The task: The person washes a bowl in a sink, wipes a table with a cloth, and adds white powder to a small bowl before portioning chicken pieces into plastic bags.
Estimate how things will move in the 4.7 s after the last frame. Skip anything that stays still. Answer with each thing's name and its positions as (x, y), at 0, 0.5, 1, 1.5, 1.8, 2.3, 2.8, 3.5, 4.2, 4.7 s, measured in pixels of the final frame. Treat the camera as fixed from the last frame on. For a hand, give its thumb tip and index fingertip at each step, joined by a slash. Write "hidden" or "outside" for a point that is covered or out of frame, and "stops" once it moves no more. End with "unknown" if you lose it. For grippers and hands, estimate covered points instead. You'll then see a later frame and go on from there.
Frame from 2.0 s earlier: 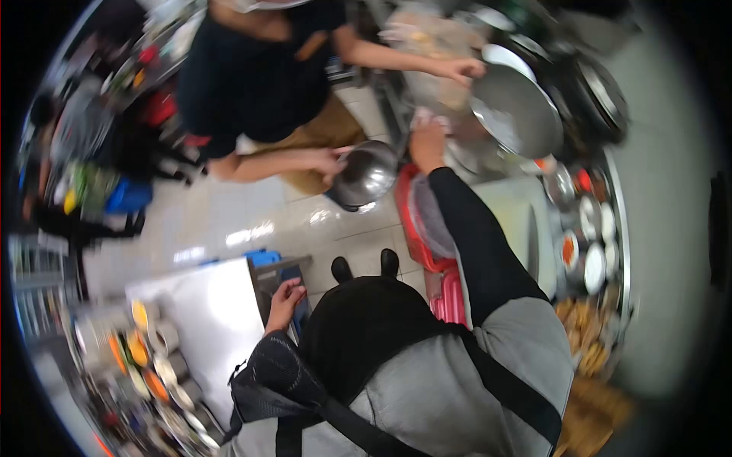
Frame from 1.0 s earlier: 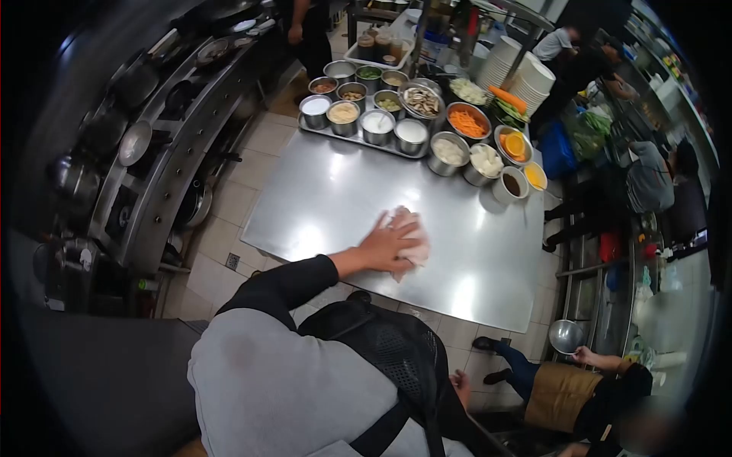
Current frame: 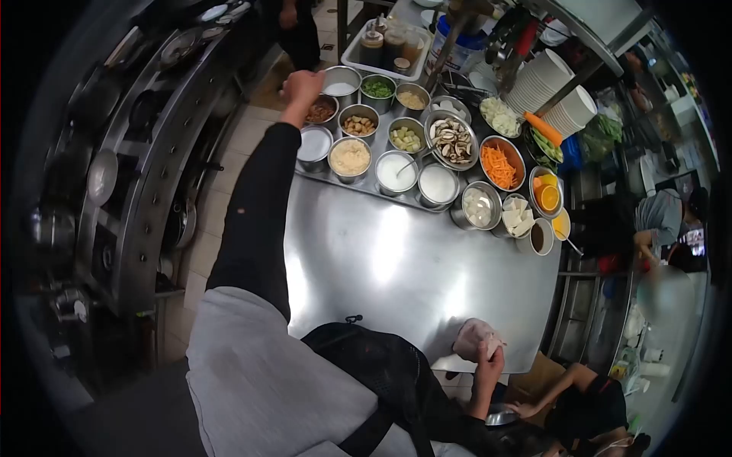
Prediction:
pink cloth: (476, 339) (472, 354) (501, 311) (449, 263) (438, 326) (477, 345) (439, 446) outside stops
small steel bowl with white contents: (339, 85) (331, 69) (375, 168) (444, 306) (449, 311) (464, 359) (477, 445) outside outside outside
left hand: (323, 73)/(314, 77) (305, 76)/(305, 74) (362, 148)/(366, 138) (446, 287)/(448, 278) (440, 300)/(435, 289) (466, 354)/(477, 351) (472, 448)/(486, 440) outside outside outside
right hand: (483, 343)/(486, 341) (492, 356)/(490, 349) (538, 316)/(520, 300) (457, 293)/(459, 278) (460, 327)/(459, 320) (477, 377)/(485, 373) outside outside outside outside

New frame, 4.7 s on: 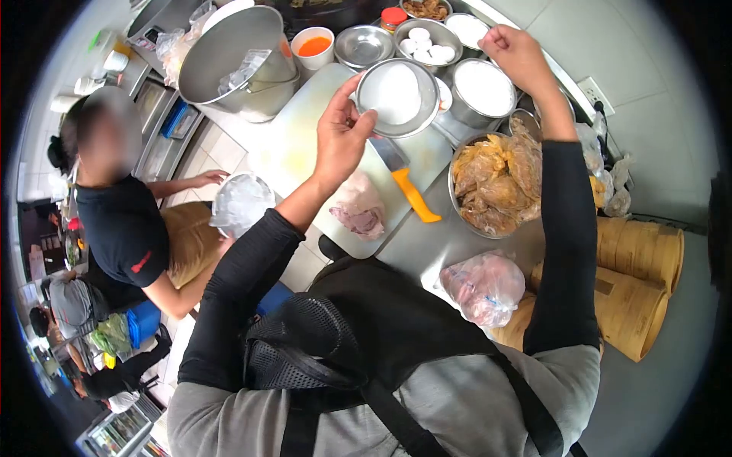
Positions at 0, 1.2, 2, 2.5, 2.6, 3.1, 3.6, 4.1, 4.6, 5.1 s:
small steel bowl with white contents: (397, 98) (370, 90) (251, 310) (246, 370) (244, 372) (244, 358) (261, 308) (398, 129) (444, 97) (452, 90)
left hand: (375, 116)/(361, 78) (364, 118)/(344, 78) (254, 328)/(234, 315) (252, 382)/(236, 374) (250, 383)/(235, 375) (250, 373)/(232, 364) (249, 327)/(234, 299) (374, 145)/(359, 114) (431, 101)/(412, 79) (440, 92)/(419, 71)
right hand: (481, 46)/(486, 47) (376, 84)/(380, 82) (272, 275)/(273, 268) (282, 306)/(281, 300) (284, 306)/(285, 300) (279, 299)/(281, 291) (423, 113)/(425, 105) (473, 104)/(469, 80) (488, 85)/(488, 66) (452, 98)/(445, 69)

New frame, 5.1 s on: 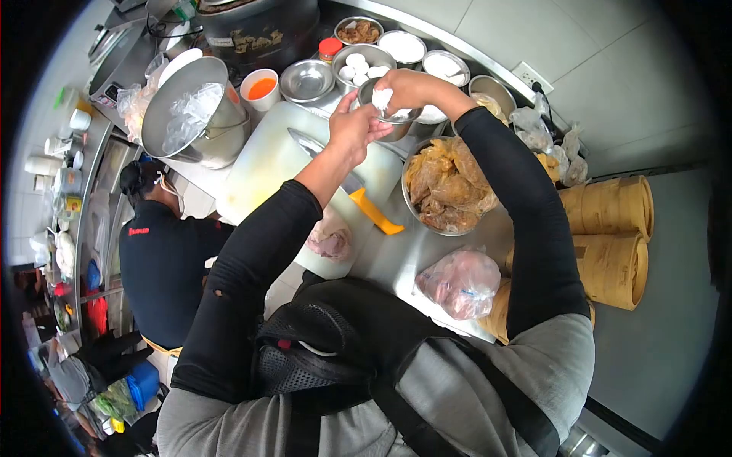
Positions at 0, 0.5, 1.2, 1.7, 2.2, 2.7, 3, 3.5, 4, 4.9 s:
small steel bowl with white contents: (389, 107) (373, 115) (386, 115) (379, 117) (370, 119) (393, 116) (383, 117) (372, 121) (390, 121) (376, 122)
left hand: (378, 111)/(357, 96) (361, 121)/(343, 105) (374, 123)/(355, 106) (366, 125)/(349, 107) (359, 127)/(340, 110) (381, 122)/(363, 105) (371, 126)/(352, 107) (360, 131)/(341, 113) (378, 129)/(358, 111) (364, 133)/(346, 114)
right hand: (390, 115)/(380, 89) (418, 120)/(412, 100) (416, 85)/(410, 62) (410, 95)/(404, 78) (415, 111)/(412, 88) (400, 104)/(390, 73) (402, 95)/(400, 76) (414, 115)/(410, 93) (405, 104)/(398, 79) (409, 93)/(411, 75)

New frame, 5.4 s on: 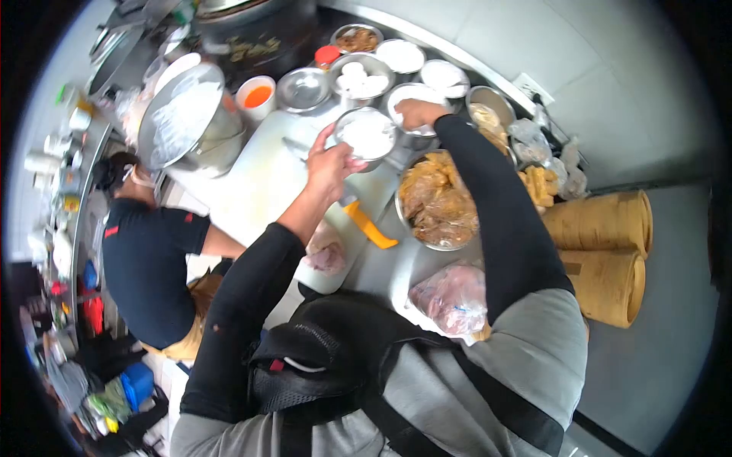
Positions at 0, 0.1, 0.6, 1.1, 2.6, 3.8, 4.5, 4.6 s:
small steel bowl with white contents: (365, 136) (365, 135) (375, 135) (377, 136) outside (594, 397) (599, 386) (599, 386)
left hand: (350, 151)/(334, 129) (350, 148)/(334, 127) (364, 146)/(345, 127) (362, 147)/(346, 126) outside (593, 396)/(599, 386) (614, 373)/(612, 371) (619, 371)/(617, 367)
right hand: (404, 125)/(394, 112) (404, 126)/(400, 116) (420, 109)/(418, 86) (385, 137)/(372, 125) outside outside (575, 451)/(574, 448) (583, 445)/(582, 442)

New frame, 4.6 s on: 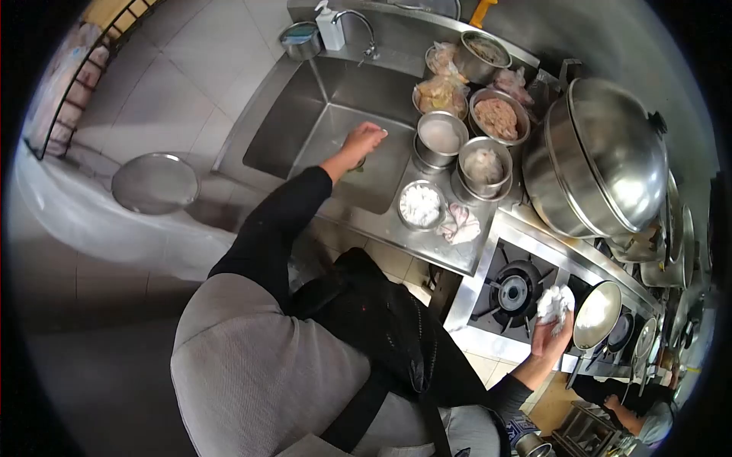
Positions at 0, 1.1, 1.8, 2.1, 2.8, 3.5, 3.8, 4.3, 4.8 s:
small steel bowl with white contents: (421, 206) (415, 199) (296, 98) (309, 90) (315, 63) (314, 66) (310, 66) (308, 75) (339, 71)
left hand: (385, 131)/(381, 131) (405, 190)/(407, 188) (285, 106)/(281, 106) (298, 96)/(296, 95) (309, 72)/(305, 71) (307, 75)/(303, 75) (303, 75)/(299, 75) (298, 85)/(294, 84) (313, 84)/(318, 76)
right hand: (566, 307)/(564, 290) (407, 81)/(406, 81) (322, 52)/(323, 53) (313, 45)/(311, 47) (315, 37)/(312, 42) (329, 46)/(331, 47) (318, 46)/(318, 48) (354, 60)/(355, 66) (402, 59)/(411, 42)

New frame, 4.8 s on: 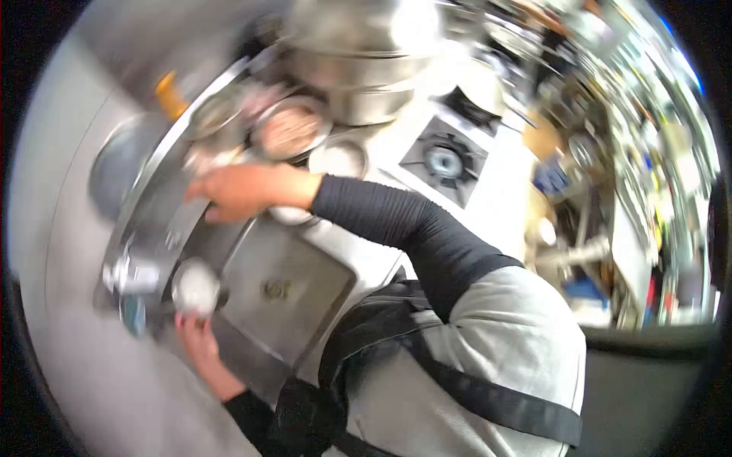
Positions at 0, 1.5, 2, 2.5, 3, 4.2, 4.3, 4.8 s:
small steel bowl with white contents: (196, 288) (566, 154) (610, 151) (630, 160) (622, 167) hidden hidden hidden
left hand: (202, 320)/(193, 312) (562, 150)/(561, 146) (607, 146)/(606, 144) (627, 156)/(626, 153) (620, 160)/(618, 161) (640, 297)/(640, 297) (641, 306)/(642, 307) (641, 336)/(640, 337)
right hand: (217, 219)/(196, 200) (542, 306)/(538, 305) (572, 295)/(574, 298) (557, 271)/(556, 269) (552, 258)/(551, 261) (550, 332)/(549, 333) (561, 337)/(560, 338) (620, 389)/(620, 392)

